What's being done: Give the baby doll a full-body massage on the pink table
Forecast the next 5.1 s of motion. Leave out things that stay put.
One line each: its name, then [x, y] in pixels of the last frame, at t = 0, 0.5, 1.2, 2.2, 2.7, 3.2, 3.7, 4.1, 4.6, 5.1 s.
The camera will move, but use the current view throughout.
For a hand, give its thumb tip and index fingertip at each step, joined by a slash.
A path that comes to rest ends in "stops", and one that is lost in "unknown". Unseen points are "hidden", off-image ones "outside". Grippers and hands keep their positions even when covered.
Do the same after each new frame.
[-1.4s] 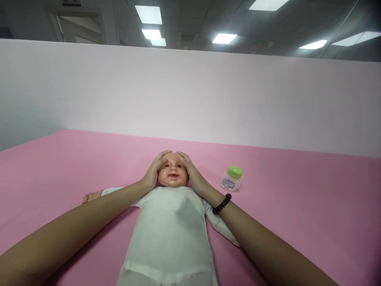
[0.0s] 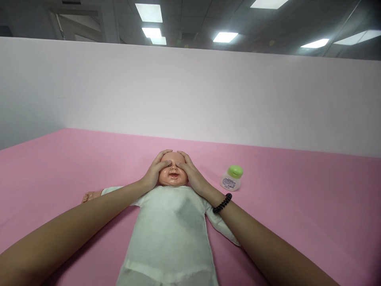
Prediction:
left hand: [172, 161]/[172, 152] [168, 160]/[171, 152] [172, 161]/[172, 152] [170, 189]/[177, 154] [170, 187]/[177, 154] stops
right hand: [177, 161]/[176, 151] [179, 162]/[177, 152] [175, 163]/[177, 151] [176, 186]/[177, 152] stops

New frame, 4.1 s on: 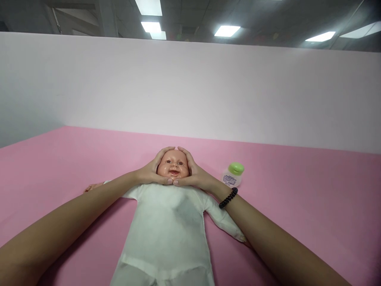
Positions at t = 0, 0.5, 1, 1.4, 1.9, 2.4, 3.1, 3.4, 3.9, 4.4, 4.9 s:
baby doll in white onesie: [168, 227] [169, 227] [169, 227] [169, 226] [169, 227] [169, 226] [169, 226] [167, 224] [167, 221] [165, 208] [163, 213]
left hand: [172, 183]/[177, 148] [172, 182]/[177, 148] [173, 181]/[177, 149] [172, 182]/[176, 149] [172, 182]/[177, 149] [172, 182]/[175, 149] [171, 179]/[176, 149] [167, 164]/[173, 148] [162, 156]/[169, 145] [151, 175]/[152, 166] [127, 193]/[123, 192]
right hand: [174, 182]/[178, 147] [176, 180]/[178, 147] [175, 180]/[177, 147] [175, 180]/[177, 147] [175, 179]/[178, 148] [174, 180]/[177, 147] [178, 178]/[177, 148] [175, 172]/[177, 147] [169, 166]/[179, 147] [179, 170]/[187, 155] [215, 213]/[216, 213]

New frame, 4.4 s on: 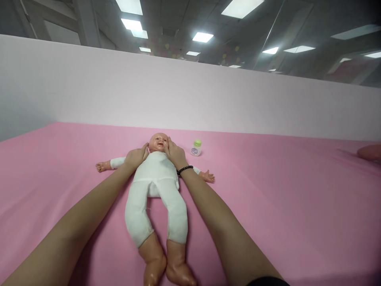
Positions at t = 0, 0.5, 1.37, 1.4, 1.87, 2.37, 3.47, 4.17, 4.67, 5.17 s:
left hand: [147, 151]/[146, 147] [133, 161]/[128, 162] [118, 159]/[106, 163] [117, 159]/[105, 162] [108, 155]/[103, 155] [105, 156]/[102, 152] [110, 157]/[104, 156] [111, 160]/[101, 157] [112, 161]/[102, 155] [113, 158]/[105, 154]
right hand: [164, 146]/[168, 138] [184, 165]/[185, 167] [204, 163]/[206, 166] [205, 163]/[207, 167] [205, 163]/[203, 169] [206, 160]/[205, 160] [201, 160]/[201, 155] [200, 161]/[202, 157] [200, 161]/[210, 153] [186, 153]/[185, 145]

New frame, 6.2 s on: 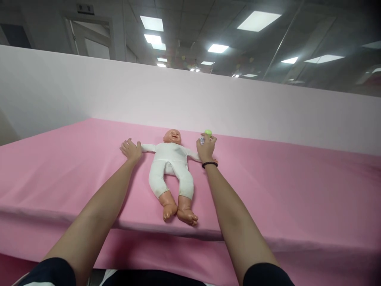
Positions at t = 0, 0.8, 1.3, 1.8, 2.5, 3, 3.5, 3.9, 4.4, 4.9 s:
small clear bottle with green cap: [205, 137] [194, 161] [196, 165] [196, 165] [195, 168] [205, 169] [214, 165] stops
left hand: [138, 142]/[133, 139] [169, 138]/[183, 143] [177, 143]/[193, 151] stops
right hand: [199, 141]/[201, 135] [194, 152]/[194, 154] [195, 151]/[191, 151] [196, 151]/[191, 153] [194, 150]/[192, 151] [201, 153]/[201, 160] [180, 158]/[179, 141] [175, 167]/[172, 148] [175, 166]/[171, 147] [176, 164]/[175, 144]

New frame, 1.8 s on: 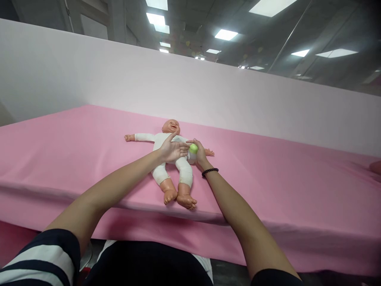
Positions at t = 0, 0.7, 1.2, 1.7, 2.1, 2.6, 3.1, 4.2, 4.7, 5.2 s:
small clear bottle with green cap: [192, 153] [191, 156] [201, 158] [210, 154] stops
right hand: [193, 140]/[188, 143] [191, 139]/[189, 140] [198, 143]/[198, 150] [177, 146]/[176, 130] [172, 154]/[170, 136] [171, 154]/[169, 135] [173, 151]/[172, 133] [172, 145]/[168, 139] [170, 144]/[171, 135] [177, 144]/[173, 144]

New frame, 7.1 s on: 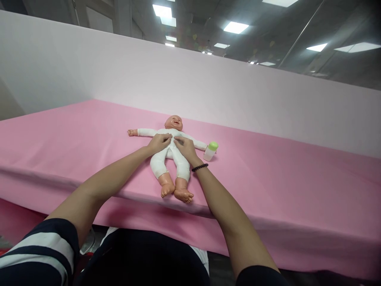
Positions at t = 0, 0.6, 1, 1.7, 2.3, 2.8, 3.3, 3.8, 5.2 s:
left hand: [170, 139]/[173, 140] [169, 138]/[168, 134] [170, 138]/[171, 143] [169, 137]/[168, 140] [172, 141]/[175, 135] [170, 140]/[172, 141] [172, 141]/[175, 134] [171, 138]/[166, 131] [138, 133]/[131, 128]
right hand: [175, 141]/[172, 138] [174, 141]/[179, 135] [175, 141]/[173, 138] [177, 140]/[176, 140] [173, 142]/[174, 134] [176, 140]/[173, 138] [172, 142]/[173, 134] [174, 141]/[178, 134] [208, 144]/[211, 150]

